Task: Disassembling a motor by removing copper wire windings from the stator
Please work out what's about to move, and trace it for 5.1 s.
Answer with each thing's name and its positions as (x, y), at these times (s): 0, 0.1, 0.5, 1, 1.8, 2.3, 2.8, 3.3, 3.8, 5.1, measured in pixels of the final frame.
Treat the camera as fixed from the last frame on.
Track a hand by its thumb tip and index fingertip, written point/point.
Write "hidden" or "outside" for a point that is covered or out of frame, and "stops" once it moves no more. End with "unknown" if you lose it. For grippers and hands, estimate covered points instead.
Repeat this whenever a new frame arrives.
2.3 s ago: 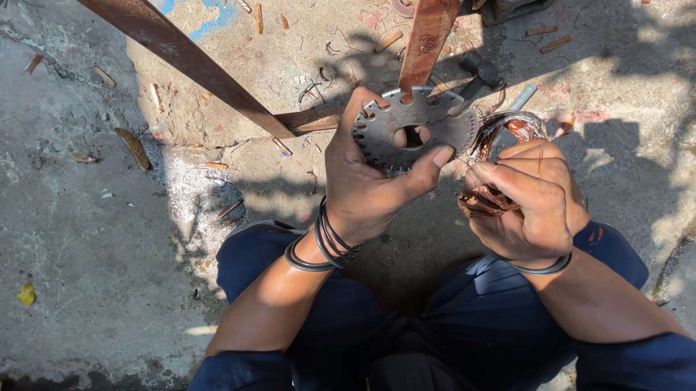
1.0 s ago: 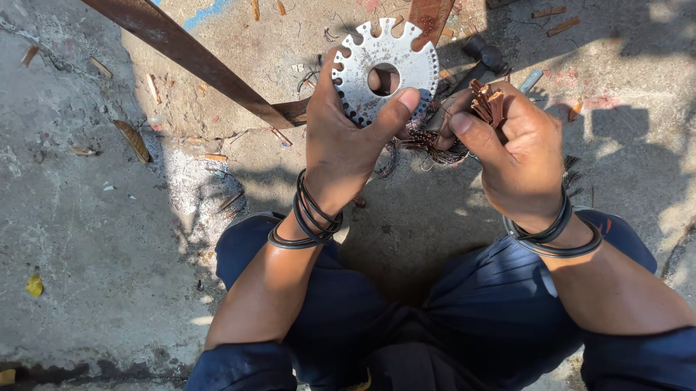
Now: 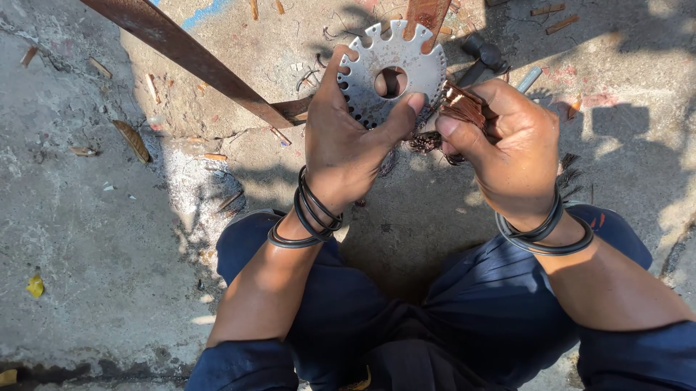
round metal wire gauge: (390, 79) (391, 80) (390, 81) (390, 83) (398, 92) (396, 90) (403, 109) (405, 106) (402, 100) (304, 62)
bright copper wire bundle: (451, 119) (452, 119) (451, 122) (452, 123) (455, 122) (461, 133) (481, 151) (482, 149) (478, 145) (523, 111)
left hand: (421, 105)/(392, 77) (422, 104)/(393, 78) (416, 103)/(384, 92) (417, 105)/(396, 76) (423, 112)/(402, 104) (425, 109)/(395, 95) (434, 135)/(391, 111) (434, 133)/(394, 106) (428, 127)/(400, 80) (303, 56)/(300, 30)
right hand: (442, 123)/(450, 107) (444, 121)/(451, 108) (446, 119)/(451, 118) (451, 118)/(451, 112) (442, 118)/(446, 115) (469, 125)/(472, 119) (451, 152)/(489, 152) (447, 160)/(487, 152) (450, 161)/(485, 142) (519, 71)/(528, 66)

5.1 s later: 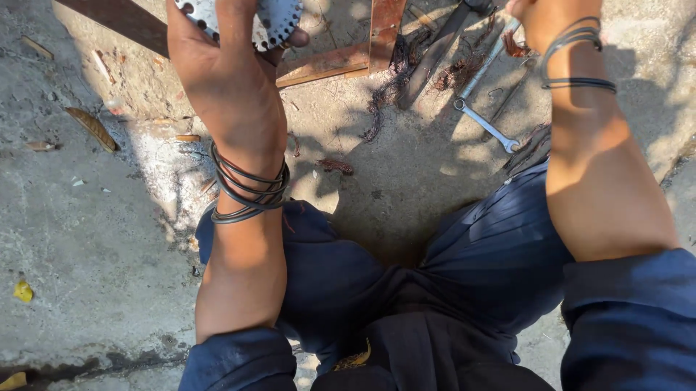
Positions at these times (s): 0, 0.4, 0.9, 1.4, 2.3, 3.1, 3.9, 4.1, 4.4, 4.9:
round metal wire gauge: (241, 4) (229, 40) (231, 35) (224, 32) (216, 31) (215, 66) (251, 68) (326, 100) (375, 137) (394, 152)
bright copper wire bundle: (514, 41) (448, 82) (455, 69) stops
dark copper wire bundle: (402, 60) (402, 60) (404, 40) (402, 39) (389, 63) (390, 62) (330, 33) (434, 8) outside outside
left hand: outside (202, 22)/outside (208, 21)/outside (196, 15)/outside (133, 20)/(174, 3) (120, 4)/(188, 17) outside outside (430, 46)/(431, 24) (455, 88)/(452, 56)
right hand: (506, 2)/outside (464, 83)/(483, 80) (423, 71)/(427, 67) (423, 85)/(428, 74) (392, 112)/(405, 105) (390, 117)/(402, 115) (386, 73)/(391, 75) (428, 56)/(421, 38) (479, 56)/(485, 16) (483, 50)/outside

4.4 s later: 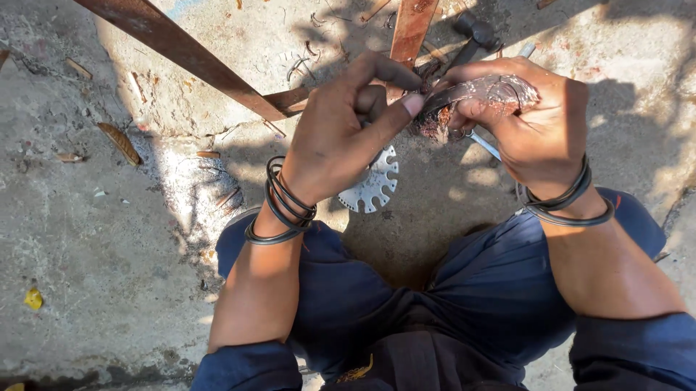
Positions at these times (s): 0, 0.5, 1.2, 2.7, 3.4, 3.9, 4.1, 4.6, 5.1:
round metal wire gauge: (364, 176) (382, 188) (374, 189) (364, 172) (362, 166) (386, 166) (393, 163) stops
dark copper wire bundle: (470, 96) (472, 87) (476, 82) (447, 76) (455, 94) (439, 102) stops
left hand: (410, 103)/(412, 85) (435, 136)/(434, 106) (417, 111)/(422, 143) (394, 89)/(423, 123) (406, 85)/(396, 61) (429, 94)/(438, 67) (430, 94)/(436, 71) (429, 94)/(433, 73) (422, 85)/(425, 65)
right hand: (457, 107)/(460, 75) (460, 103)/(468, 62) (478, 89)/(470, 58) (478, 69)/(498, 45) (478, 76)/(488, 60) (457, 86)/(465, 74) (457, 87)/(463, 75) (457, 85)/(459, 78) (466, 87)/(464, 73)

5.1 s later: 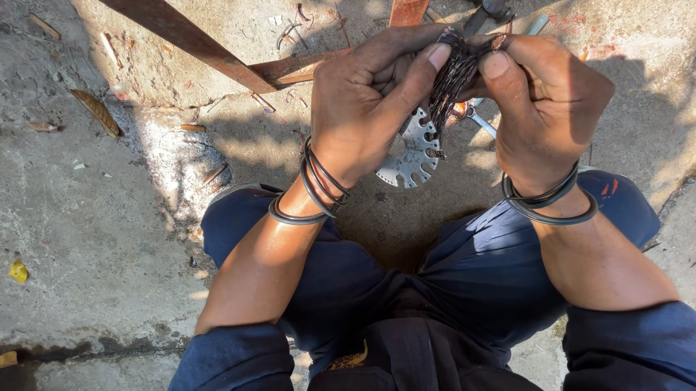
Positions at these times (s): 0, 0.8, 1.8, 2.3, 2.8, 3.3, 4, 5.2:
round metal wire gauge: (402, 148) (387, 142) (400, 140) (392, 140) (403, 141) (387, 129) (392, 136) (394, 138)
left hand: (438, 60)/(443, 35) (420, 51)/(429, 36) (435, 65)/(436, 41) (423, 52)/(432, 28) (436, 61)/(443, 32) (405, 34)/(407, 2) (414, 42)/(416, 10) (419, 44)/(430, 17)
right hand: (490, 63)/(488, 47) (485, 61)/(477, 59) (482, 51)/(473, 49) (494, 46)/(475, 47) (507, 49)/(483, 36) (470, 76)/(474, 67) (470, 75)/(473, 65) (478, 75)/(476, 46)

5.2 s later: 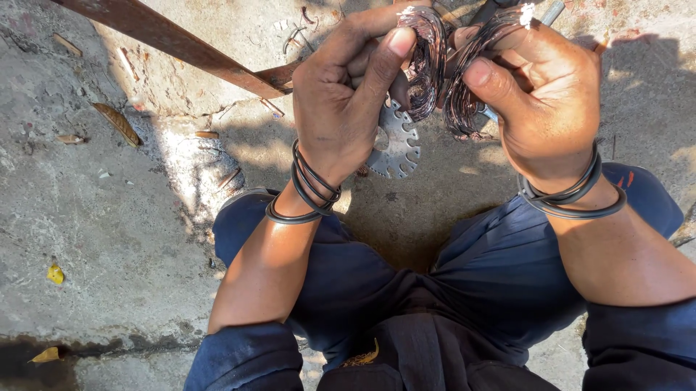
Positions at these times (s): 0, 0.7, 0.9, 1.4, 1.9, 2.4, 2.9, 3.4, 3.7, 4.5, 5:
round metal wire gauge: (384, 139) (395, 141) (396, 140) (389, 133) (399, 141) (408, 152) (398, 135) (396, 134) (394, 132) (372, 188) (363, 146)
dark copper wire bundle: (448, 65) (456, 72) (457, 72) (442, 68) (455, 75) (462, 85) (452, 72) (451, 69) (450, 66) (459, 59) (457, 58)
left hand: (403, 44)/(413, 16) (414, 46)/(427, 31) (412, 47)/(424, 28) (397, 39)/(416, 49) (400, 44)/(419, 38) (408, 54)/(430, 38) (400, 41)/(422, 33) (408, 39)/(432, 38) (416, 44)/(427, 26) (452, 144)/(426, 141) (424, 69)/(419, 94)
right hand: (469, 71)/(466, 41) (492, 64)/(482, 57) (497, 59)/(482, 49) (487, 58)/(477, 47) (475, 54)/(461, 67) (489, 62)/(473, 83) (475, 55)/(465, 40) (473, 59)/(472, 53) (474, 58)/(478, 60) (480, 52)/(486, 50) (488, 43)/(482, 54)

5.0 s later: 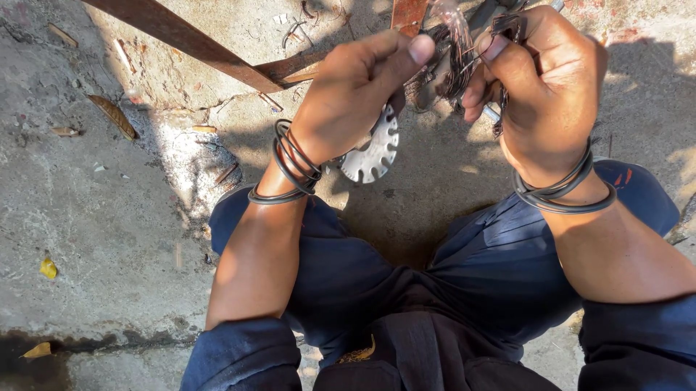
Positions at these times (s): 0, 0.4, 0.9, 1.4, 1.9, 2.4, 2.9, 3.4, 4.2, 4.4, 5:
round metal wire gauge: (365, 141) (384, 134) (397, 150) (364, 139) (362, 124) (335, 135) (334, 154) (358, 156) (346, 136) (347, 133) (318, 119)
dark copper wire bundle: (462, 52) (452, 60) (463, 63) (444, 80) (398, 69) stops
thin copper wire strand: hidden hidden hidden (414, 88) (407, 57) (394, 64) (444, 15) (449, 21) (444, 42) (445, 43) (433, 19)
left hand: (427, 64)/(421, 90) (431, 58)/(432, 56) (447, 77)/(444, 82) (411, 53)/(418, 47) (380, 24)/(391, 12) (364, 36)/(366, 32) (387, 65)/(385, 35) (413, 91)/(410, 85) (381, 49)/(379, 46) (381, 47)/(376, 42) (335, 21)/(333, 22)
right hand: (491, 40)/(485, 50) (474, 55)/(474, 56) (463, 60)/(469, 63) (448, 90)/(452, 80) (414, 114)/(407, 102) (431, 108)/(437, 104) (447, 83)/(446, 85) (445, 87)/(444, 84) (459, 79)/(464, 77) (477, 73)/(471, 69) (528, 35)/(530, 35)

